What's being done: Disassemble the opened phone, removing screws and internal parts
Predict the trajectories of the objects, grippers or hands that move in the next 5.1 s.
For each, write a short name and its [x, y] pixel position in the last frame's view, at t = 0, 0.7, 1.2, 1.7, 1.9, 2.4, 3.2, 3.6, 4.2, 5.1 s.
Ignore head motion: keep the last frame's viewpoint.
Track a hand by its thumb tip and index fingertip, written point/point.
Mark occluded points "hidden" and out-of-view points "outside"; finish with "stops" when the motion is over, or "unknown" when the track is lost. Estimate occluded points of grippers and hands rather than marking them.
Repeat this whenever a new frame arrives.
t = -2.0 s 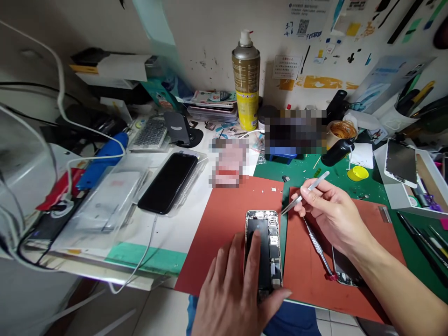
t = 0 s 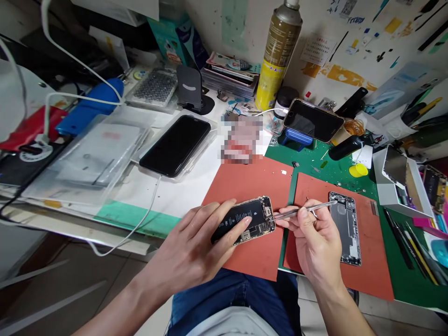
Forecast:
silver metal tweezers: [305, 209] [303, 211] [301, 207] [301, 206] [304, 208] [303, 207] [302, 206] [314, 208] [275, 223] [267, 214]
right hand: [301, 208]/[303, 209] [300, 209]/[301, 209] [296, 205]/[298, 205] [297, 204]/[298, 206] [299, 205]/[300, 207] [296, 203]/[297, 206] [299, 202]/[299, 206] [317, 203]/[314, 205] [273, 211]/[263, 203] [266, 208]/[258, 198]

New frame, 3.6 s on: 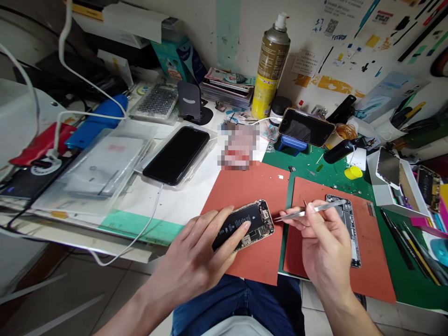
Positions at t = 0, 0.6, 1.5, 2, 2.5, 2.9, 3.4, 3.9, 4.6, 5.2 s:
opened phone with black battery: [244, 227] [241, 227] [237, 226] [238, 224] [243, 234] stops
silver metal tweezers: [309, 211] [272, 226] [264, 218] [335, 225] [309, 242] [306, 234] [303, 231] [303, 231] [300, 228] [302, 232]
left hand: [229, 244]/[247, 226] [225, 244]/[245, 225] [223, 245]/[244, 226] [227, 241]/[242, 221] [238, 246]/[249, 226] stops
right hand: [311, 206]/[309, 208] [270, 215]/[260, 208] [263, 212]/[256, 203] [328, 215]/[308, 220] [292, 233]/[287, 228] [291, 225]/[287, 222] [290, 225]/[286, 221] [291, 225]/[286, 223] [290, 224]/[285, 221] [292, 226]/[287, 225]

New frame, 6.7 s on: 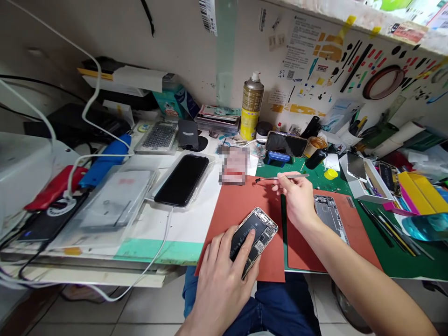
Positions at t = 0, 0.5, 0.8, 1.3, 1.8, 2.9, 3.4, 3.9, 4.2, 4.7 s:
opened phone with black battery: [252, 241] [252, 240] [252, 240] [253, 238] [300, 279] [268, 237] [262, 222] [265, 221] [266, 221] [273, 220]
silver metal tweezers: [285, 177] [277, 184] [278, 184] [348, 245] [354, 274] [379, 231] stops
silver screwdriver with red cap: [311, 221] [311, 221] [311, 221] [311, 221] [311, 221] [311, 221] [348, 221] [354, 225] [356, 230] [356, 230]
small black phone part: [258, 180] [251, 187] stops
left hand: [250, 254]/[255, 232] [250, 254]/[255, 231] [250, 254]/[255, 231] [251, 253]/[252, 226] [288, 277]/[265, 240] [264, 229]/[268, 224] [242, 211]/[270, 209] [247, 207]/[270, 205] [249, 207]/[270, 204] [258, 207]/[281, 207]
right hand: [277, 174]/[281, 179] [269, 178]/[272, 183] [271, 178]/[274, 184] [336, 232]/[327, 247] [341, 273]/[321, 289] [318, 232]/[317, 227] [349, 230]/[350, 230] [350, 233]/[351, 235] [301, 263]/[296, 262] [292, 258]/[280, 248]

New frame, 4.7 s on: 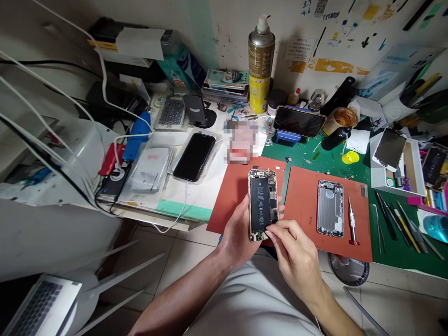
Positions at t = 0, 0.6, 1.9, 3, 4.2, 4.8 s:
opened phone with black battery: [263, 204] [258, 212] [258, 226] [251, 226] stops
silver metal tweezers: [379, 227] [379, 227] [396, 226] [282, 214] [278, 214] [277, 214]
left hand: [249, 193]/[274, 194] [252, 241]/[256, 213] [264, 213]/[259, 192] [262, 210]/[265, 197] stops
right hand: [275, 236]/[264, 228] [295, 218]/[288, 205] [388, 233]/[393, 226] [288, 224]/[284, 217] [286, 221]/[282, 220] [285, 221]/[281, 218]

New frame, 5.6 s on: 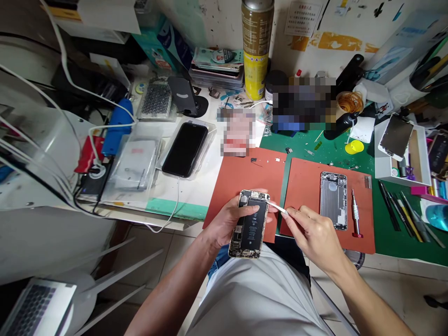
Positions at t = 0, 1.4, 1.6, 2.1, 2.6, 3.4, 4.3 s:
right hand: [289, 217]/[284, 215] [286, 212]/[278, 212] [286, 213]/[278, 213] [288, 216]/[279, 209] [285, 214]/[280, 211] [283, 214]/[277, 211] [281, 213]/[275, 212]

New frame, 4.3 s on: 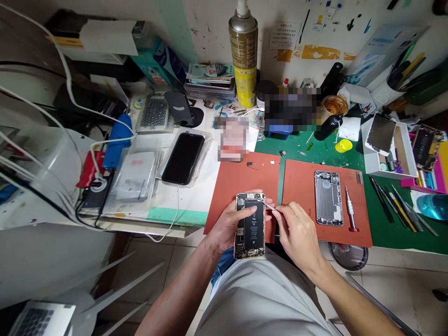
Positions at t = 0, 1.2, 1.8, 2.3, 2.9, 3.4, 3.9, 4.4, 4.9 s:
right hand: [278, 213]/[273, 212] [277, 211]/[271, 214] [273, 214]/[267, 221] [276, 212]/[269, 215] [277, 214]/[270, 211] [281, 216]/[273, 210] stops

